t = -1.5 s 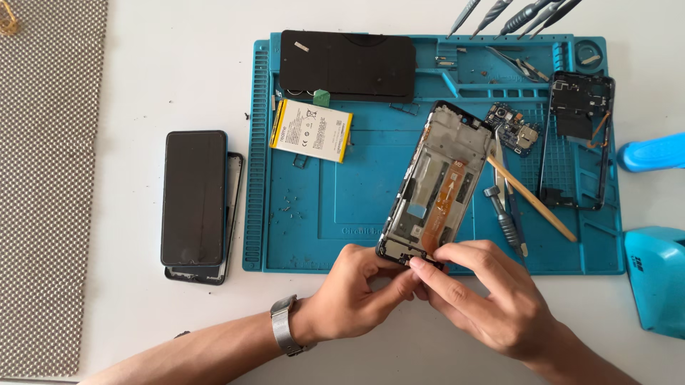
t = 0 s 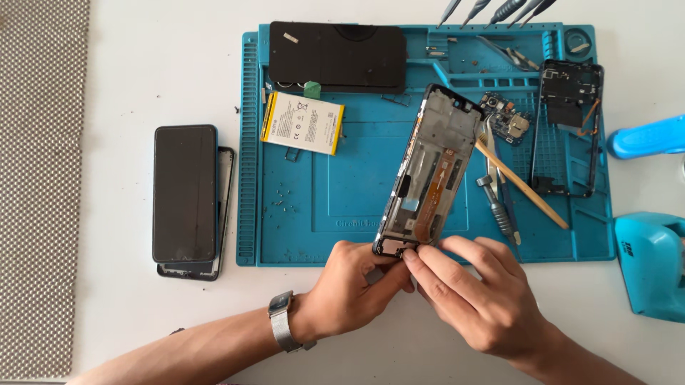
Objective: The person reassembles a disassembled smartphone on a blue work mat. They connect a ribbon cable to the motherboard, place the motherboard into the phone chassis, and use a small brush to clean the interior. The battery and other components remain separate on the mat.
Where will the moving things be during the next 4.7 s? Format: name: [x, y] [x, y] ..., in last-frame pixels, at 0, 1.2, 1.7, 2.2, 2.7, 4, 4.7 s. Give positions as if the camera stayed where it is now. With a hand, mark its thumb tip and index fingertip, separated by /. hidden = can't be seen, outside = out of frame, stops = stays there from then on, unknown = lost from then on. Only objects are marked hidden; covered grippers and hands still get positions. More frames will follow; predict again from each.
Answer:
open phone chassis with orange ribbon cable: [429, 173] [428, 176] [435, 180] [438, 204] [448, 205] [466, 197] [453, 201]
left hand: [409, 267]/[416, 263] [410, 273]/[419, 259] [416, 275]/[416, 275] [415, 280]/[407, 291] [405, 271]/[409, 275] [410, 272]/[424, 267] [415, 281]/[414, 276]
right hand: [424, 274]/[414, 253] [417, 279]/[412, 259] [432, 261]/[429, 243] [439, 277]/[430, 253] [431, 280]/[422, 257] [427, 268]/[427, 255] [428, 267]/[432, 254]

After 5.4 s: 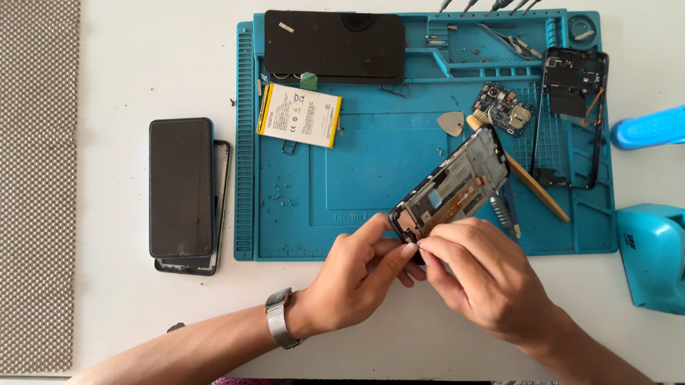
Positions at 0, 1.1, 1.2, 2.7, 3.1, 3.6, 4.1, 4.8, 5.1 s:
open phone chassis with orange ribbon cable: [451, 190] [453, 187] [449, 185] [450, 177] [467, 180] [453, 177] [459, 179] [448, 187] [449, 186]
left hand: [410, 250]/[407, 246] [408, 254]/[394, 251] [408, 253]/[395, 251] [403, 252]/[398, 247] [407, 253]/[396, 250] [408, 253]/[398, 248] [406, 252]/[393, 246] [403, 252]/[403, 245] [405, 254]/[407, 246]
right hand: [425, 254]/[429, 239] [422, 263]/[411, 234] [422, 265]/[413, 235] [426, 254]/[419, 234] [430, 261]/[426, 238] stops

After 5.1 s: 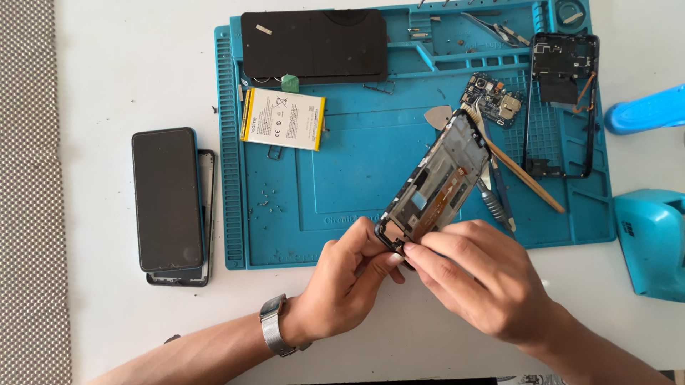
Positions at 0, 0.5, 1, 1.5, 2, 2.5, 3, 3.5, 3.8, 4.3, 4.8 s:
open phone chassis with orange ribbon cable: [435, 185] [433, 187] [429, 187] [428, 185] [427, 184] [427, 186] [427, 185] [423, 181] [425, 180] [421, 178] [422, 175]
left hand: [395, 256]/[396, 248] [399, 259]/[388, 254] [399, 259]/[389, 252] [397, 257]/[384, 252] stops

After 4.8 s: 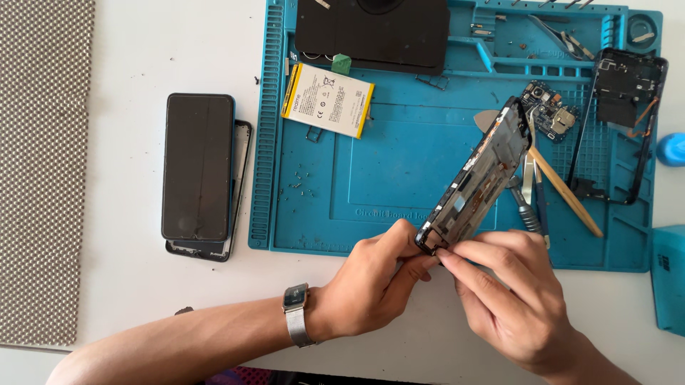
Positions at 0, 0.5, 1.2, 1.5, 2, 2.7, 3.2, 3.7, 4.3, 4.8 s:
open phone chassis with orange ribbon cable: [476, 179] [483, 178] [487, 176] [484, 173] [487, 161] [506, 167] [507, 171] [502, 173] stops
left hand: [429, 260]/[419, 251] [426, 254]/[416, 247] [427, 254]/[413, 249] [425, 252]/[408, 246] [415, 233]/[415, 223] [441, 276]/[444, 243] [439, 266]/[440, 244] [438, 274]/[442, 251] stops
right hand: [459, 268]/[449, 251] [455, 267]/[444, 249] [459, 270]/[449, 250] [456, 277]/[446, 250] [482, 246]/[505, 251] [461, 265]/[455, 230] [457, 271]/[455, 239] [463, 267]/[457, 229] stops

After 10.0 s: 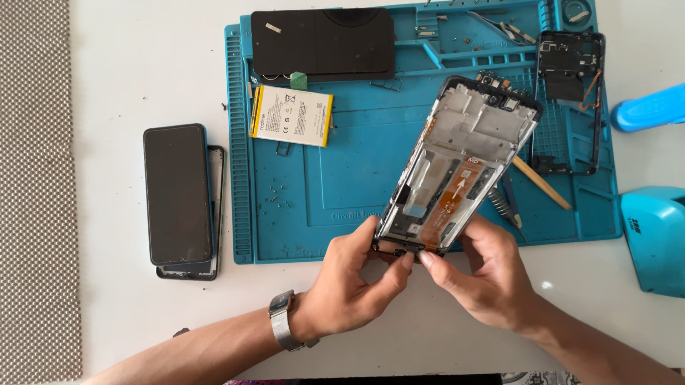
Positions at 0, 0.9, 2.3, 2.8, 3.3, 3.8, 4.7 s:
open phone chassis with orange ribbon cable: [456, 169] [449, 167] [449, 172] [450, 170] [446, 168] [439, 165] [429, 167]
left hand: [408, 264]/[401, 249] [406, 263]/[407, 246] [410, 262]/[402, 251] [410, 260]/[402, 251] [409, 261]/[401, 250] [407, 255]/[399, 246] [402, 249]/[399, 243]
right hand: [428, 261]/[420, 236] [431, 261]/[418, 234] [433, 257]/[421, 243] [434, 254]/[419, 238] [433, 251]/[417, 235] [460, 233]/[487, 185] [418, 265]/[419, 245]

